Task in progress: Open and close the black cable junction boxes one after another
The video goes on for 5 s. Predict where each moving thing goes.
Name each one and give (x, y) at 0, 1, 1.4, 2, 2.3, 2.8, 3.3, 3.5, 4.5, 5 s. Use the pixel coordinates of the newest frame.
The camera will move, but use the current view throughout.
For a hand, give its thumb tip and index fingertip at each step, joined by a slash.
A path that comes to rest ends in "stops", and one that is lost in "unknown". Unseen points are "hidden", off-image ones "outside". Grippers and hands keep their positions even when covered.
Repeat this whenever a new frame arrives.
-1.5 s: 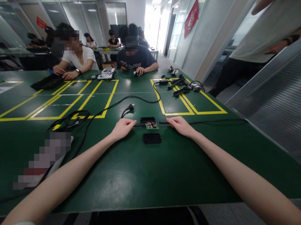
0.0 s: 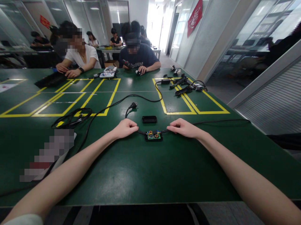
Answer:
black junction box lid: (150, 119) (150, 119) (150, 119) (150, 119) (149, 119) (151, 124) stops
left hand: (137, 129)/(128, 131) (139, 133)/(137, 137) (140, 133)/(137, 137) (137, 126)/(139, 126) (147, 136)/(146, 121) (148, 139)/(148, 124) (146, 139)/(148, 116) (146, 139)/(148, 116) (146, 139)/(149, 118) (146, 139)/(148, 119)
right hand: (164, 129)/(177, 132) (168, 135)/(178, 136) (168, 137)/(178, 139) (164, 129)/(163, 128) (159, 124)/(154, 119) (158, 127)/(155, 122) (157, 126)/(156, 122) (157, 125)/(157, 122) stops

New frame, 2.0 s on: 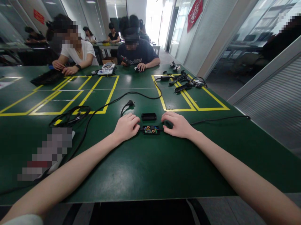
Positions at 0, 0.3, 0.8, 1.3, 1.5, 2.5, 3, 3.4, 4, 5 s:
black junction box lid: (149, 116) (148, 116) (151, 122) (151, 124) (151, 123) (151, 123) (151, 123) (152, 127) stops
left hand: (136, 124)/(139, 124) (147, 133)/(145, 119) (147, 136)/(147, 122) (146, 137)/(147, 113) (146, 137)/(147, 113) (145, 136)/(148, 116) (146, 136)/(147, 117) (146, 136)/(146, 125) (147, 136)/(145, 130) (151, 132)/(149, 125)
right hand: (164, 126)/(162, 125) (158, 121)/(154, 117) (158, 124)/(155, 119) (157, 123)/(155, 119) (156, 122)/(156, 120) (156, 123)/(156, 120) (155, 124)/(156, 122) (157, 120)/(158, 127) (158, 120)/(158, 129) (150, 133)/(148, 126)

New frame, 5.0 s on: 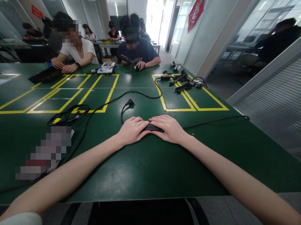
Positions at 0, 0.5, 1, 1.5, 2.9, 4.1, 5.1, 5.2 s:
black junction box base: (153, 130) (153, 129) (150, 128) (150, 129) (152, 132) (225, 93) (203, 109) (203, 109)
black junction box lid: (153, 127) (153, 126) (150, 125) (150, 126) (152, 129) (223, 89) (208, 102) (207, 103)
left hand: (151, 132)/(149, 124) (150, 131)/(149, 123) (151, 131)/(150, 119) (150, 131)/(149, 124) (148, 132)/(152, 124) (146, 128)/(149, 125) (146, 129)/(147, 127) (146, 129)/(147, 127)
right hand: (150, 132)/(148, 126) (157, 131)/(154, 126) (156, 128)/(152, 123) (154, 130)/(147, 125) (153, 136)/(148, 127) (224, 91)/(225, 94) (213, 104)/(213, 103) (211, 105)/(217, 102)

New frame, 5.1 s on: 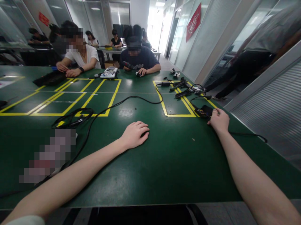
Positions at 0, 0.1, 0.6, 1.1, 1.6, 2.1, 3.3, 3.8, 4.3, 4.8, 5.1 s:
circuit board with black power cable: (203, 112) (204, 113) (205, 111) (181, 124) (149, 142) (152, 132) (150, 135) (150, 132) stops
black junction box base: (203, 115) (203, 115) (202, 113) (185, 124) (150, 144) (151, 139) stops
black junction box lid: (207, 109) (207, 109) (206, 108) (186, 120) (154, 139) (153, 128) (149, 125) stops
left hand: (148, 133)/(149, 132) (148, 133)/(149, 132) (148, 134)/(149, 132) (148, 134)/(149, 132) (154, 145)/(152, 139) (151, 140)/(154, 128) (143, 132)/(144, 133) (143, 130)/(144, 129) stops
right hand: (212, 110)/(212, 110) (211, 112)/(216, 109) (202, 112)/(219, 101) unknown

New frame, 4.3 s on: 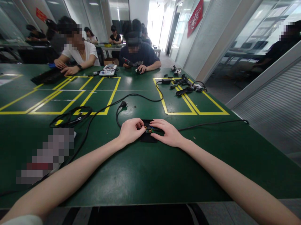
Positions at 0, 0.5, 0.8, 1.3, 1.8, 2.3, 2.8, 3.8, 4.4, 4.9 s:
circuit board with black power cable: (149, 130) (149, 129) (148, 129) (148, 126) (148, 135) (148, 136) (149, 138) stops
left hand: (142, 128)/(143, 128) (142, 127)/(142, 128) (142, 127)/(142, 128) (141, 123)/(142, 125) (137, 122)/(141, 128) (137, 122)/(141, 129) (142, 124)/(139, 132) (142, 125)/(141, 126) (143, 124)/(142, 128) (145, 126)/(141, 132)
right hand: (151, 135)/(148, 127) (150, 137)/(148, 126) (151, 134)/(147, 127) (157, 127)/(156, 128) (157, 133)/(157, 135) (157, 132)/(158, 136) (157, 130)/(153, 130) (157, 131)/(151, 128) (158, 132)/(150, 131) (156, 132)/(149, 130)

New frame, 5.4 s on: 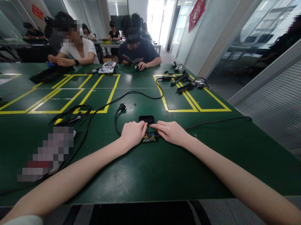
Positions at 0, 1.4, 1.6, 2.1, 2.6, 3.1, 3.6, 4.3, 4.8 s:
black junction box base: (150, 139) (148, 136) (148, 136) (148, 136) (148, 136) (148, 136) (148, 136) (152, 134) (152, 132)
black junction box lid: (147, 119) (148, 125) (148, 125) (148, 125) (147, 129) (148, 132) (148, 132) (152, 130) (152, 129)
left hand: (145, 123)/(141, 128) (142, 114)/(141, 121) (141, 111)/(140, 120) (140, 109)/(139, 119) (139, 109)/(139, 121) (139, 110)/(139, 122) (144, 118)/(140, 126) (151, 136)/(146, 130) (150, 133)/(147, 130)
right hand: (157, 129)/(149, 126) (154, 127)/(152, 122) (153, 127)/(152, 122) (153, 128)/(152, 122) (157, 120)/(152, 123) (162, 117)/(153, 122) (156, 124)/(152, 126) (153, 136)/(148, 129) (154, 134)/(149, 128)

